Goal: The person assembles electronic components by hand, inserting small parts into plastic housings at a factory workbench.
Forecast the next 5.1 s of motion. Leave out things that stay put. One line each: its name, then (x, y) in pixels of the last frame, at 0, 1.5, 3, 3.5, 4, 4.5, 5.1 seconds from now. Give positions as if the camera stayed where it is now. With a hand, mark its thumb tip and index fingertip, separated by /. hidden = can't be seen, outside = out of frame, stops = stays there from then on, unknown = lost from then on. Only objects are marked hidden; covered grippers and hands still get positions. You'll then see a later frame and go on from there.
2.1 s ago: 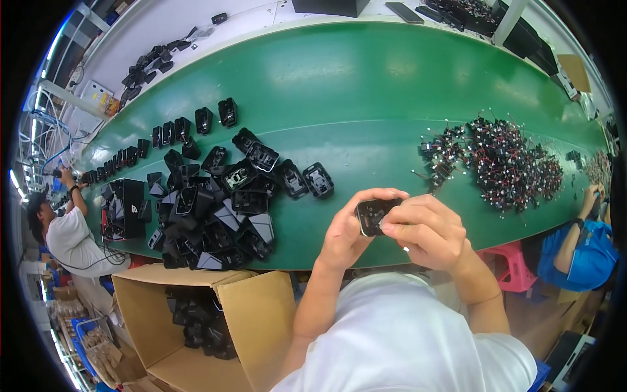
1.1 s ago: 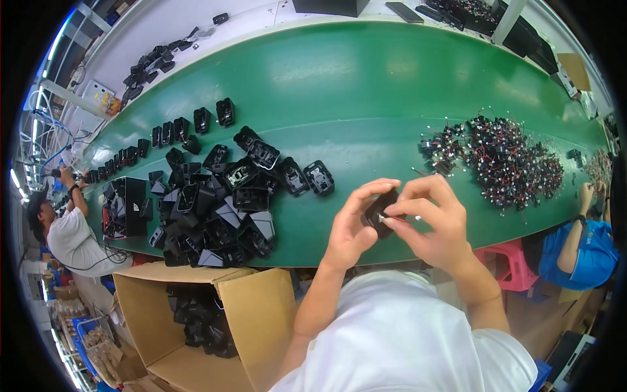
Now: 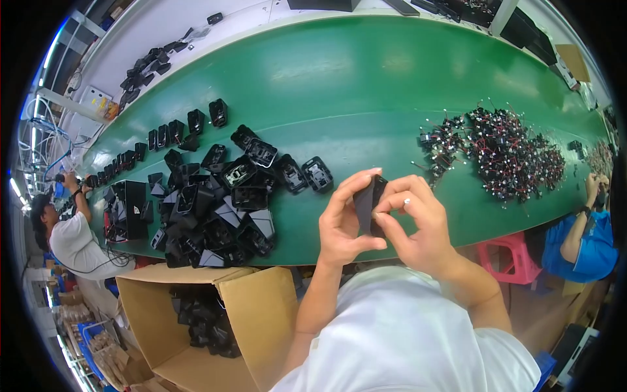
black plastic housing: (369, 206) (249, 95) (222, 106) stops
black plastic housing: (316, 173) (316, 173) (367, 220) (364, 216) (362, 209) (347, 205) (281, 116)
small wired component: hidden (387, 190) (391, 201) (370, 227) (370, 216) (358, 213) hidden
left hand: (390, 250)/(366, 176) (359, 185)/(354, 164) (369, 236)/(361, 190) (352, 228)/(365, 188) (345, 209)/(362, 184) (331, 208)/(349, 181) (323, 190)/(312, 176)
right hand: (381, 222)/(382, 209) (252, 112)/(256, 93) (394, 209)/(399, 204) (371, 238)/(373, 231) (376, 236)/(371, 218) (367, 236)/(359, 212) (308, 135)/(304, 118)

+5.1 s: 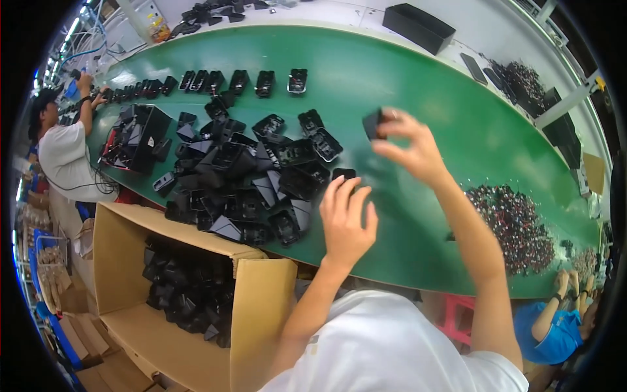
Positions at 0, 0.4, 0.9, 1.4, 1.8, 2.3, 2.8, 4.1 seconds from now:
black plastic housing: (375, 124) (337, 88) (345, 86) stops
black plastic housing: (344, 178) (374, 198) (369, 209) (400, 237) (416, 244) (417, 249) (423, 262) (392, 116)
small wired component: hidden hidden hidden (446, 238) (432, 240) (422, 258) (420, 270) hidden
left hand: (369, 206)/(365, 189) (383, 218)/(386, 207) (379, 224)/(389, 198) (406, 256)/(411, 215) (417, 274)/(416, 215) (413, 284)/(415, 218) (409, 298)/(425, 236) (344, 153)/(323, 126)
right hand: (378, 151)/(378, 133) (337, 106)/(338, 89) (452, 242)/(466, 235) (443, 242)/(447, 231) (435, 246)/(441, 235) (427, 265)/(435, 260) (419, 271)/(426, 264) (379, 135)/(387, 123)

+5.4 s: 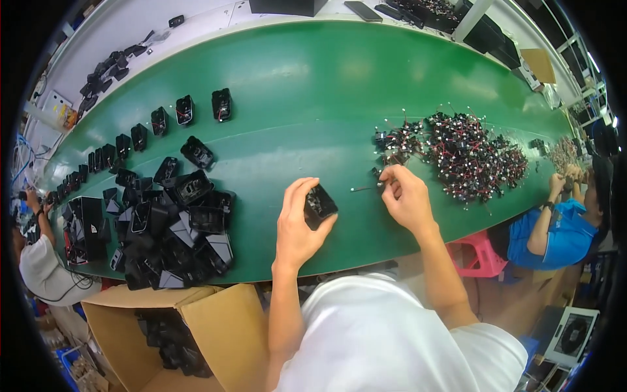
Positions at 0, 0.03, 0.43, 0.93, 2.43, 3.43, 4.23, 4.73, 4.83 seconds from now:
black plastic housing: (318, 206) (319, 207) (334, 207) (338, 212) (322, 238) (234, 101) (226, 101) stops
black plastic housing: (219, 248) (219, 248) (219, 248) (219, 248) (219, 248) hidden (254, 225) (289, 227) (293, 227)
small wired component: (380, 184) (379, 184) (383, 196) (378, 201) (335, 255) hidden hidden hidden hidden
small wired component: hidden hidden hidden hidden hidden hidden (380, 173) (364, 188) (364, 188)
left hand: (328, 214)/(314, 179) (330, 215)/(316, 181) (342, 219)/(333, 184) (350, 236)/(327, 184) (295, 228)/(331, 224) (246, 238)/(225, 225) (279, 233)/(277, 222) (308, 234)/(290, 202) (311, 234)/(295, 201)
right hand: (386, 187)/(387, 177) (386, 188)/(386, 178) (385, 204)/(383, 188) (381, 205)/(382, 197) (346, 253)/(345, 249) (253, 110)/(259, 96) (380, 183)/(394, 169) (376, 191)/(378, 177) (375, 193)/(377, 180)

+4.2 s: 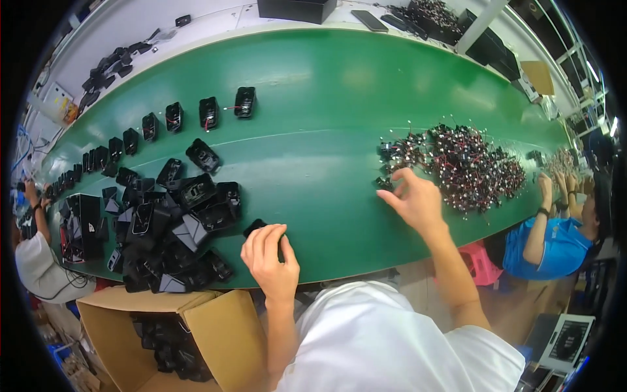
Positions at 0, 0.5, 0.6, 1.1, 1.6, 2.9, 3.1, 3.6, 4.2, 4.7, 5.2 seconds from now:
black plastic housing: (257, 231) (293, 234) (298, 234) (324, 236) (331, 230) (335, 243) (332, 245) (330, 244) (332, 249) (331, 252) (311, 255)
small wired component: hidden (378, 195) (377, 195) (372, 188) (369, 197) (349, 258) (341, 253) (338, 258) (340, 259) hidden hidden
small wired component: (384, 183) (369, 198) (368, 198) (365, 190) (338, 207) stops
left hand: (283, 240)/(282, 230) (313, 242)/(296, 210) (315, 243)/(301, 209) (340, 243)/(326, 209) (341, 242)/(321, 204) (351, 268)/(323, 214) (349, 268)/(319, 215) (348, 266)/(319, 212) (345, 272)/(326, 212) (351, 275)/(333, 216) (342, 258)/(314, 215)
right hand: (384, 193)/(398, 180) (380, 201)/(383, 188) (378, 202)/(381, 190) (371, 199)/(372, 181) (369, 202)/(370, 186) (358, 251)/(360, 246) (350, 254)/(355, 250) (349, 256)/(353, 253) (349, 260)/(351, 254) (353, 277)/(341, 256) (338, 244)/(313, 246)

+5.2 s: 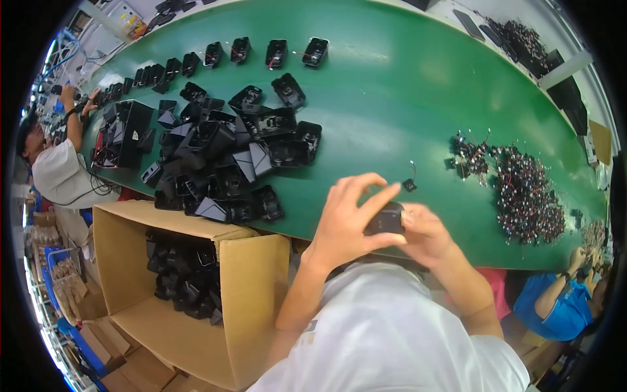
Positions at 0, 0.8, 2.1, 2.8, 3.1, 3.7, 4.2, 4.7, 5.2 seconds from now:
black plastic housing: (386, 220) (344, 63) stops
black plastic housing: (287, 153) (306, 161) (392, 239) (401, 256) (402, 260) (406, 250) (405, 214) (369, 59) (369, 70)
black plastic housing: (308, 139) (328, 148) (358, 162) (358, 162) (358, 162) (358, 162) (358, 162) (365, 159) (374, 172)
small wired component: (409, 184) (409, 184) (397, 254) (399, 244) hidden hidden hidden hidden hidden
left hand: (400, 235)/(390, 184) (322, 175)/(318, 162) (385, 256)/(398, 209) (384, 275)/(408, 216) (388, 281)/(403, 212) (387, 203)/(420, 208) (404, 178)/(392, 170) (379, 186)/(379, 150) (382, 193)/(372, 150)
right hand: (405, 219)/(378, 213) (392, 131)/(409, 120) (399, 255)/(403, 250) (400, 250)/(404, 243) (403, 270)/(401, 250) (407, 274)/(408, 249) (419, 226)/(412, 217) (355, 71)/(368, 61) (462, 170)/(478, 166)

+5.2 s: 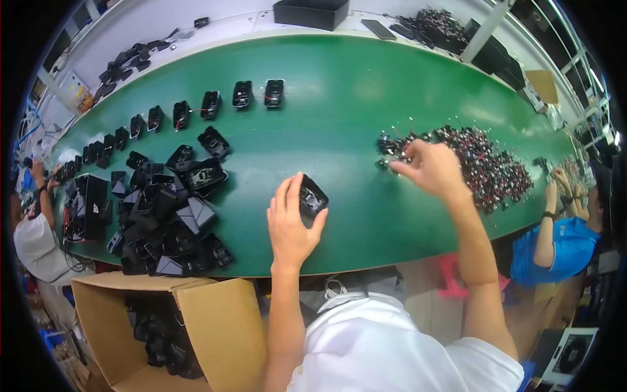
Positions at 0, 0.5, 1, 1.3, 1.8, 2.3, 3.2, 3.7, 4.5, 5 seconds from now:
black plastic housing: (311, 196) (310, 198) (347, 224) (346, 226) (359, 237) (362, 241) (359, 245) (360, 255) (371, 258) (360, 261)
small wired component: (383, 164) (379, 175) (381, 200) (378, 202) (373, 240) (371, 248) (361, 250) (371, 264) hidden hidden
left hand: (323, 213)/(300, 175) (320, 213)/(298, 177) (357, 242)/(342, 201) (355, 244)/(341, 202) (368, 261)/(346, 209) (371, 266)/(350, 214) (373, 279)/(347, 219) (379, 290)/(364, 226) (388, 285)/(374, 230) (365, 298)/(367, 236)
right hand: (397, 165)/(413, 156) (383, 179)/(385, 173) (384, 203)/(387, 194) (383, 205)/(383, 199) (377, 239)/(380, 234) (373, 247)/(380, 242) (361, 250)/(367, 251) (367, 266)/(369, 261) (381, 270)/(383, 268) (370, 271)/(371, 267)

